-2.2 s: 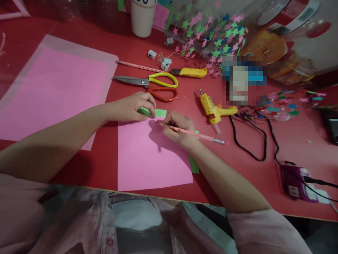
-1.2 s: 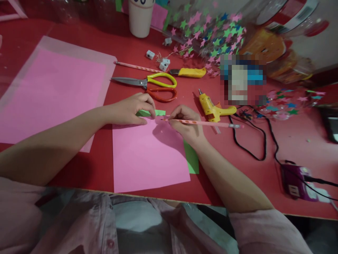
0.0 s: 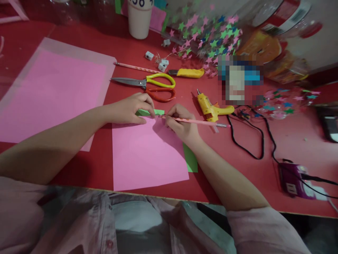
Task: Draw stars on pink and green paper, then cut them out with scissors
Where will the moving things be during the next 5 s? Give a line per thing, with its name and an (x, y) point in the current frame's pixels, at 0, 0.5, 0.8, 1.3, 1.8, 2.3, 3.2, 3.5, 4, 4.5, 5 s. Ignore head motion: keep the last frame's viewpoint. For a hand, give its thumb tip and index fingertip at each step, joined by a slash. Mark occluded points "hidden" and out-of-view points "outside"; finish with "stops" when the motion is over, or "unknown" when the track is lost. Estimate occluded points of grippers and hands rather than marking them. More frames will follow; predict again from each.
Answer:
pink pencil with eraser: (195, 121) (198, 121) (199, 119) (196, 122) (193, 125) (194, 126) (197, 126) (196, 129) (194, 130) (199, 120) (201, 121)
left hand: (145, 121)/(154, 119) (145, 121)/(154, 119) (145, 121)/(154, 119) (145, 121)/(154, 118) (146, 121)/(154, 118) (146, 120)/(154, 118) (145, 120)/(154, 118) (146, 120)/(154, 118) (145, 121)/(154, 118) (148, 119)/(153, 121) (159, 144)/(163, 137)
right hand: (165, 117)/(169, 120) (166, 118)/(172, 120) (169, 120)/(173, 121) (165, 119)/(170, 122) (162, 119)/(167, 122) (165, 119)/(170, 122) (167, 119)/(172, 122) (166, 122)/(170, 124) (164, 125)/(168, 126) (168, 107)/(173, 113) (168, 115)/(172, 113)

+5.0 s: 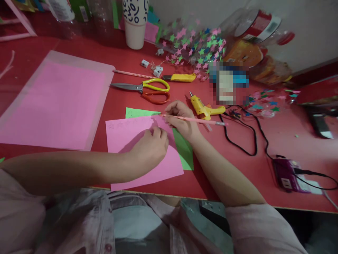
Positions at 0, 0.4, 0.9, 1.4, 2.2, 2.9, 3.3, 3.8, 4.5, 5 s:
pink pencil with eraser: (193, 120) (191, 120) (190, 120) (192, 120) (193, 119) (192, 120) (188, 122) (188, 124) (192, 123) (191, 126)
left hand: (156, 144)/(160, 137) (165, 148)/(160, 133) (167, 149)/(161, 131) (166, 147)/(160, 132) (166, 148)/(160, 131) (166, 148)/(160, 131) (166, 148)/(160, 132) (166, 148)/(160, 131) stops
right hand: (164, 116)/(167, 114) (161, 118)/(166, 120) (161, 119)/(166, 121) (161, 117)/(166, 119) (165, 119)/(169, 119) (163, 118)/(168, 120) (159, 118)/(164, 120) (160, 118)/(164, 120) stops

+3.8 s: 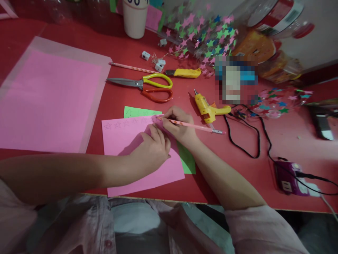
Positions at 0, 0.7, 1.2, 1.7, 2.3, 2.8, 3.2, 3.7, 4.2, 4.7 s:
pink pencil with eraser: (192, 126) (196, 125) (195, 128) (193, 130) (200, 121) (202, 116) stops
right hand: (161, 118)/(166, 121) (166, 118)/(170, 120) (164, 119)/(169, 122) (161, 122)/(166, 126) (169, 119)/(171, 119) (167, 119)/(171, 120) (169, 116)/(172, 118) (169, 116)/(172, 117) (170, 118)/(175, 119) (170, 119)/(173, 119)

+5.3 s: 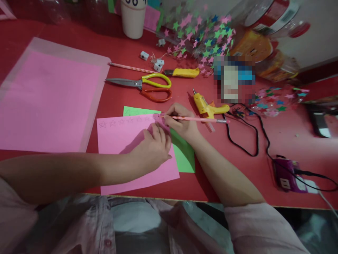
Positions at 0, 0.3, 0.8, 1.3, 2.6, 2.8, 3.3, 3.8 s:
pink pencil with eraser: (195, 119) (197, 120) (199, 120) (200, 121) (193, 123) (192, 126) (202, 120) (164, 128)
pink paper sheet with drawn stars: (136, 151) (136, 151) (136, 151) (136, 151) (146, 148) (145, 148) (158, 143) (157, 142)
left hand: (169, 152)/(164, 131) (170, 152)/(164, 131) (170, 152)/(163, 131) (169, 152)/(164, 132) (171, 148)/(168, 127) (161, 150)/(156, 135) (162, 162)/(160, 134) (151, 164)/(144, 142)
right hand: (165, 116)/(168, 119) (166, 116)/(170, 119) (168, 114)/(174, 118) (169, 117)/(174, 119) (174, 103)/(171, 101) (172, 106)/(168, 106) (168, 109)/(170, 107) (138, 129)/(137, 126)

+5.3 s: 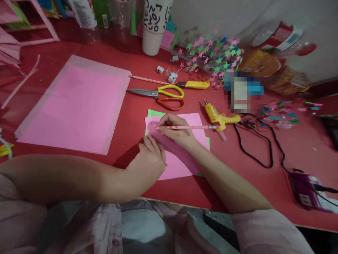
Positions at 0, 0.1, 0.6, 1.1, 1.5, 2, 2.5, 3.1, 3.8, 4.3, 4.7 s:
pink pencil with eraser: (188, 127) (187, 133) (186, 132) (185, 132) (186, 131) (185, 132) (191, 131) (189, 133) (185, 137) (189, 137) (189, 138)
left hand: (161, 157)/(155, 141) (165, 159)/(156, 143) (166, 158)/(157, 142) (164, 157)/(157, 142) (166, 158)/(157, 141) (150, 155)/(148, 135) (146, 133)/(143, 136) (142, 136)/(145, 135) (143, 125)/(148, 130) stops
right hand: (160, 128)/(161, 128) (161, 131)/(161, 130) (158, 131)/(161, 133) (157, 131)/(163, 133) (158, 127)/(161, 130) (158, 127)/(162, 130) (161, 131)/(168, 132) (161, 132)/(165, 133) (156, 132)/(157, 134) (160, 131)/(165, 132) (160, 132)/(164, 134)

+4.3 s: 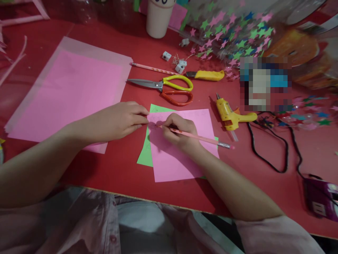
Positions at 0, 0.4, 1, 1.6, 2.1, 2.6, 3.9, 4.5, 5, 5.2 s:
pink pencil with eraser: (196, 137) (196, 138) (193, 141) (213, 118) (203, 123) (199, 125) (202, 126) (204, 126) (203, 128) (199, 130)
left hand: (146, 122)/(151, 126) (145, 123)/(151, 126) (146, 124)/(149, 128) (142, 122)/(148, 128) (138, 123)/(142, 128) (141, 124)/(145, 126) (142, 122)/(143, 127) stops
right hand: (163, 129)/(168, 131) (163, 130)/(168, 132) (161, 134)/(163, 137) (171, 113)/(177, 117) (170, 125)/(172, 124) (166, 127)/(169, 128) (168, 124)/(173, 125) (171, 127)/(174, 127) (168, 127)/(173, 127) (166, 127)/(169, 128)

